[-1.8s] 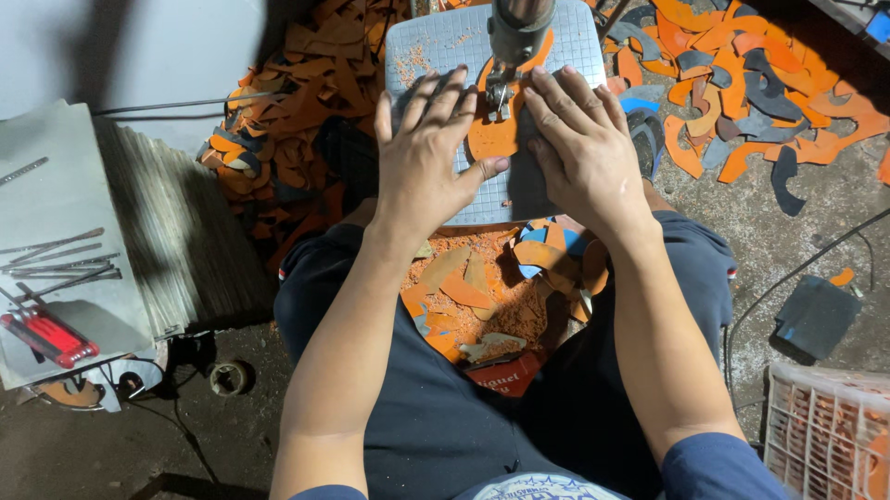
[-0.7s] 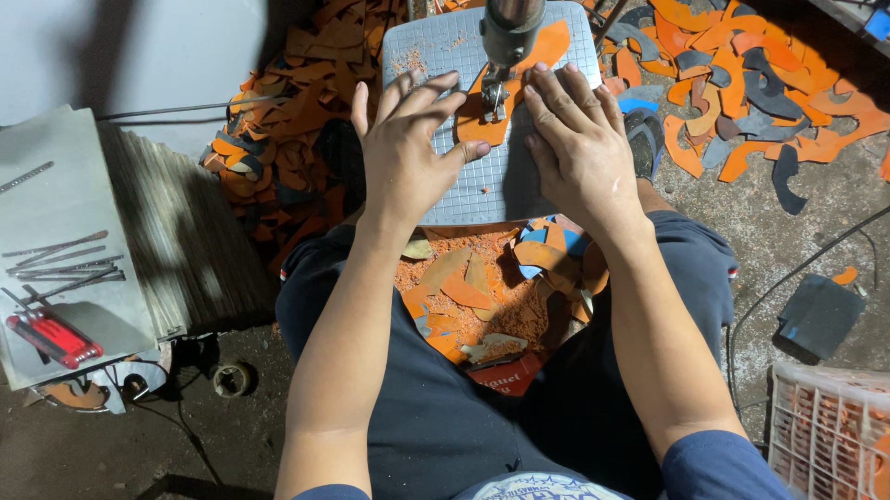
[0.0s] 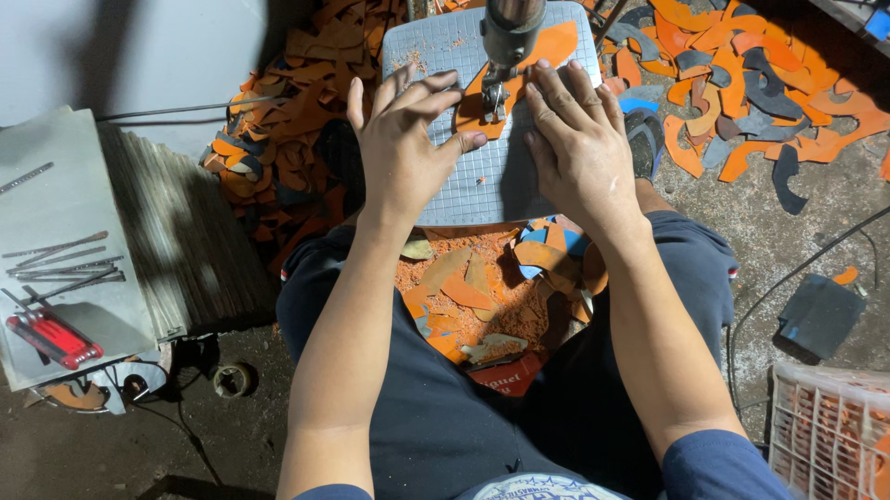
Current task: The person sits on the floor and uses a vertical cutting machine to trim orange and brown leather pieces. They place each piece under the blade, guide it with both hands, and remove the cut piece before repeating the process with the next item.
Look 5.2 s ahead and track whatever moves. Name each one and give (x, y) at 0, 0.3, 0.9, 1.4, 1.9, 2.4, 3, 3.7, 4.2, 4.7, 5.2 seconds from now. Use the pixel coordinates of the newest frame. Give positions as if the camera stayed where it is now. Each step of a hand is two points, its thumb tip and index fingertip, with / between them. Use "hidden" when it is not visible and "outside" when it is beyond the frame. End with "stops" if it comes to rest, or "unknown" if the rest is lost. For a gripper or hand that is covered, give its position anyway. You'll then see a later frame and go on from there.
orange curved leather piece: (515, 81) (518, 75) (522, 67) (526, 62) (531, 59) (535, 56) (578, 45) (556, 99) (750, 75) hidden hidden
orange curved leather piece: (464, 292) (464, 292) (464, 292) (464, 292) (464, 292) (464, 292) (464, 292) (464, 292) (464, 292) (477, 289) (486, 287)
left hand: (488, 143)/(457, 103) (487, 139)/(457, 100) (483, 132)/(457, 98) (483, 126)/(453, 87) (479, 113)/(449, 83) (479, 113)/(448, 81) (438, 64)/(414, 56) (418, 192)/(383, 168) (445, 172)/(431, 159) (494, 187)/(454, 186) (481, 166)/(454, 173)
right hand: (532, 135)/(529, 84) (534, 135)/(530, 83) (534, 133)/(531, 85) (536, 133)/(535, 85) (536, 131)/(536, 86) (537, 132)/(535, 85) (543, 129)/(561, 73) (582, 173)/(582, 138) (708, 149)/(743, 137) (467, 291)/(475, 281) (472, 304)/(494, 279)

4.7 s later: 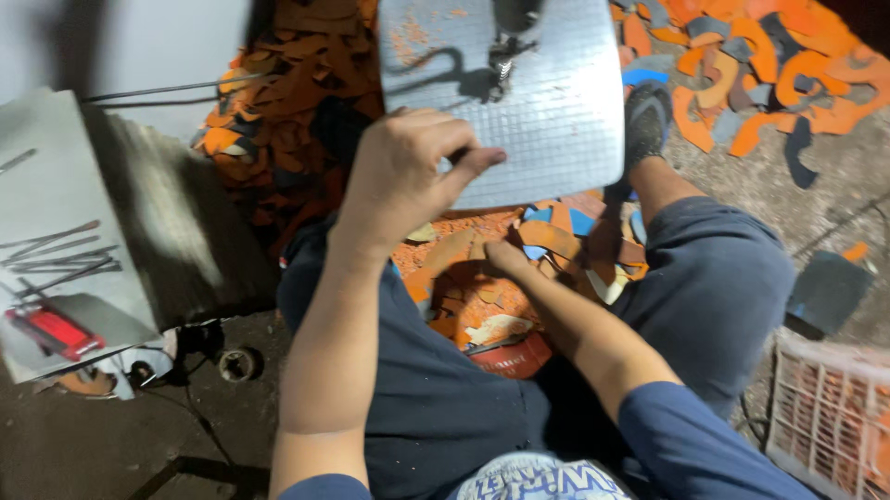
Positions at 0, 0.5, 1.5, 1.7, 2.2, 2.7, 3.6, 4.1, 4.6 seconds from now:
orange curved leather piece: (487, 266) (495, 261) (531, 263) (554, 228) (559, 149) (534, 146) (533, 129) stops
left hand: (508, 158)/(465, 157) (495, 135)/(464, 142) (461, 109)/(465, 106) (484, 155)/(477, 142) (480, 139)/(477, 106) (475, 157)/(477, 111) (485, 145)/(480, 99) (489, 141)/(484, 97) (489, 138)/(483, 95)
right hand: (474, 265)/(483, 255) (479, 278)/(501, 253) (595, 216)/(587, 211) (618, 175)/(606, 176) (619, 122)/(622, 117) (573, 169)/(575, 117) (570, 162)/(572, 116) (574, 158)/(580, 111) (572, 156)/(577, 109)

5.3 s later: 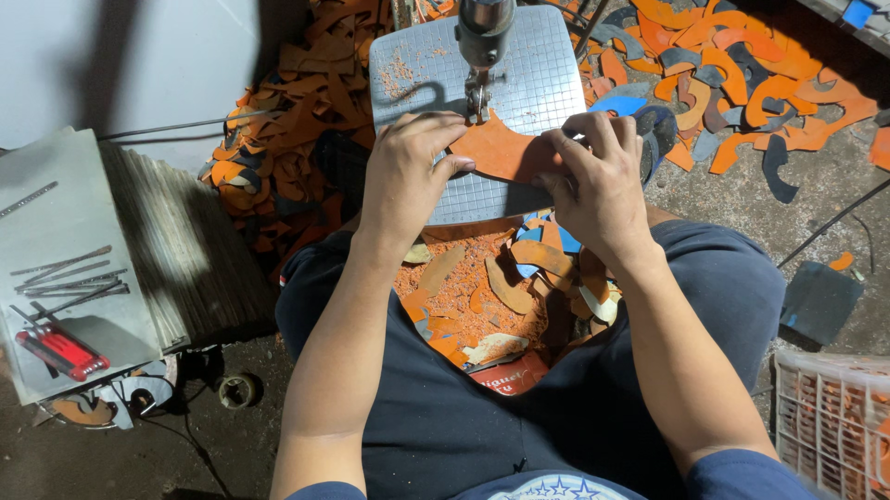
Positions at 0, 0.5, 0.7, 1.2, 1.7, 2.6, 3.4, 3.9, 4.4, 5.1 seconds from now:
orange curved leather piece: (502, 150) (501, 149) (500, 148) (498, 147) (496, 146) (494, 143) (493, 140) (493, 137) stops
left hand: (472, 164)/(465, 128) (473, 162)/(464, 128) (472, 158)/(464, 126) (464, 151)/(461, 120) (466, 146)/(454, 120) (459, 135)/(427, 104) (453, 118)/(420, 95) (453, 113)/(427, 92) (487, 157)/(448, 115) (493, 154)/(450, 104)
right hand: (550, 179)/(549, 138) (548, 178)/(548, 138) (546, 178)/(548, 138) (541, 179)/(542, 139) (533, 176)/(541, 137) (514, 173)/(533, 137) (507, 170)/(530, 137) (506, 167)/(530, 136) (505, 165)/(530, 132) (500, 161)/(529, 135)

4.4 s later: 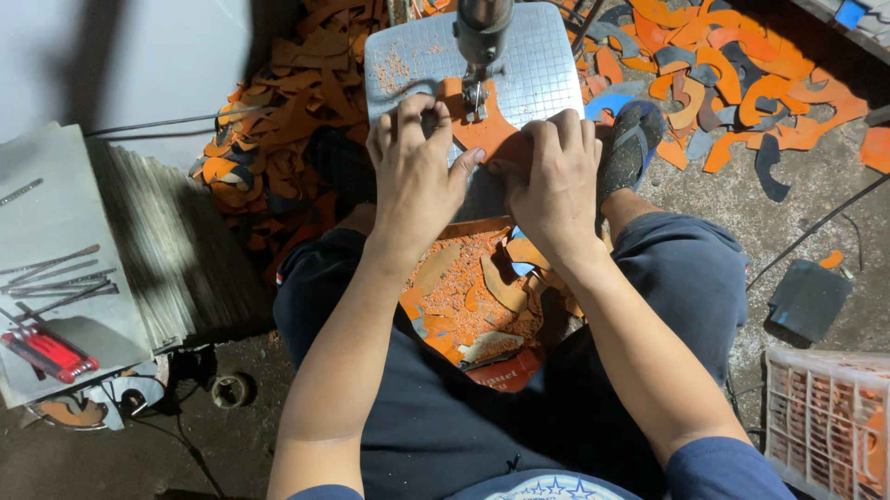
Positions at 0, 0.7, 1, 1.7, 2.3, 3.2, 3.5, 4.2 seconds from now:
left hand: (484, 156)/(444, 113) (490, 153)/(447, 102) (491, 150)/(446, 95) (483, 142)/(447, 81) (477, 136)/(455, 75) (528, 191)/(465, 116) (525, 183)/(466, 115) (521, 179)/(465, 110)
right hand: (502, 164)/(527, 131) (497, 160)/(526, 133) (495, 157)/(525, 134) (485, 153)/(515, 137) (478, 149)/(510, 131) (551, 135)/(534, 88) (538, 134)/(521, 88) (537, 135)/(523, 87)

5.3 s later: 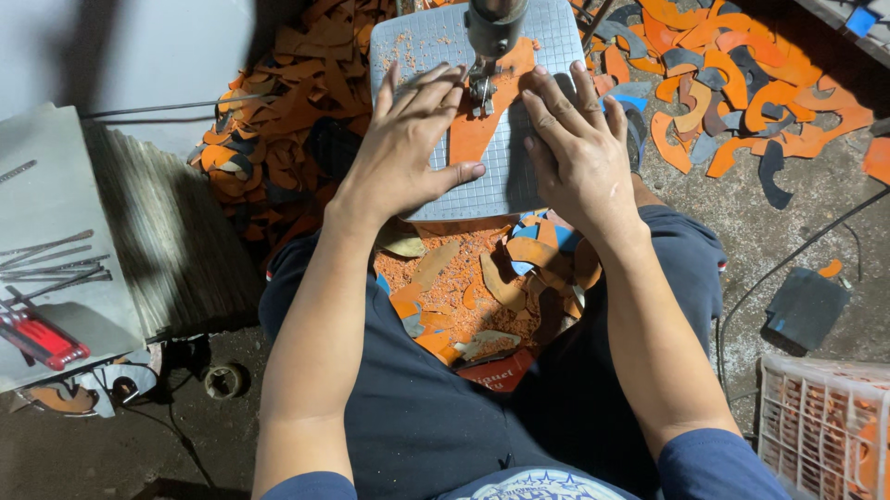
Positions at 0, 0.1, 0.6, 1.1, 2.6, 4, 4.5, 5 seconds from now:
orange curved leather piece: (487, 108) (485, 107) (487, 96) (492, 88) (516, 63) (739, 41) hidden hidden
left hand: (487, 178)/(454, 82) (481, 177)/(449, 75) (463, 164)/(433, 62) (451, 146)/(416, 52) (426, 44)/(394, 23) (370, 132)/(331, 90) (393, 129)/(372, 98) (389, 114)/(382, 101)
right hand: (532, 142)/(527, 92) (533, 143)/(528, 93) (533, 149)/(529, 102) (534, 154)/(528, 109) (515, 139)/(523, 86) (713, 123)/(759, 83) (468, 299)/(481, 290) (429, 293)/(427, 256)

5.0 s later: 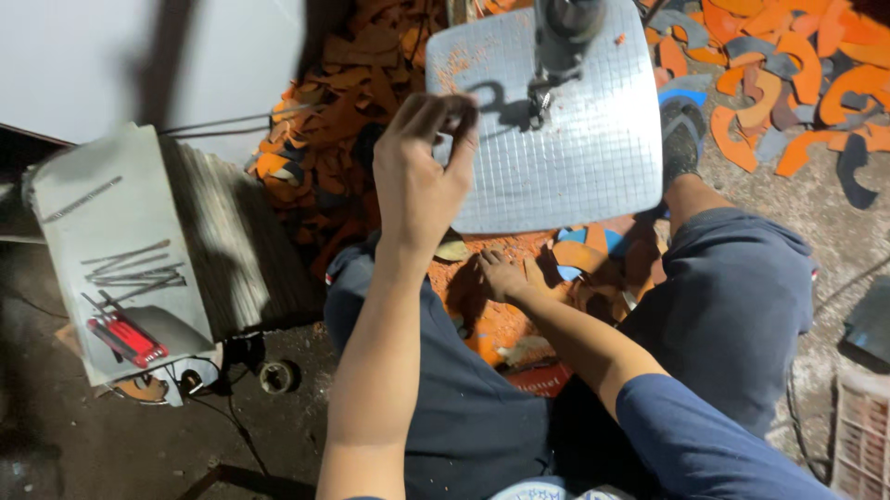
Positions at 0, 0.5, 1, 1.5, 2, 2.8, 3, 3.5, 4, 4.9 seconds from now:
orange-brown curved leather strip: (506, 277) (504, 283) (501, 289) (578, 175) (584, 162) (588, 152) (587, 151) stops
left hand: (476, 115)/(470, 102) (477, 101)/(472, 93) (485, 104)/(476, 99) (515, 170)/(512, 140) (533, 184)/(520, 136) (537, 169)/(525, 121) (537, 167)/(525, 119) (535, 161)/(523, 113) (535, 156)/(521, 112) (534, 149)/(516, 110)
right hand: (480, 290)/(478, 252) (493, 272)/(492, 250) (534, 294)/(505, 286) (591, 207)/(580, 139) (616, 197)/(614, 151) (616, 178)/(616, 142) (616, 177)/(617, 143) (617, 175)/(615, 132) (612, 174)/(618, 133) (611, 171)/(622, 128)

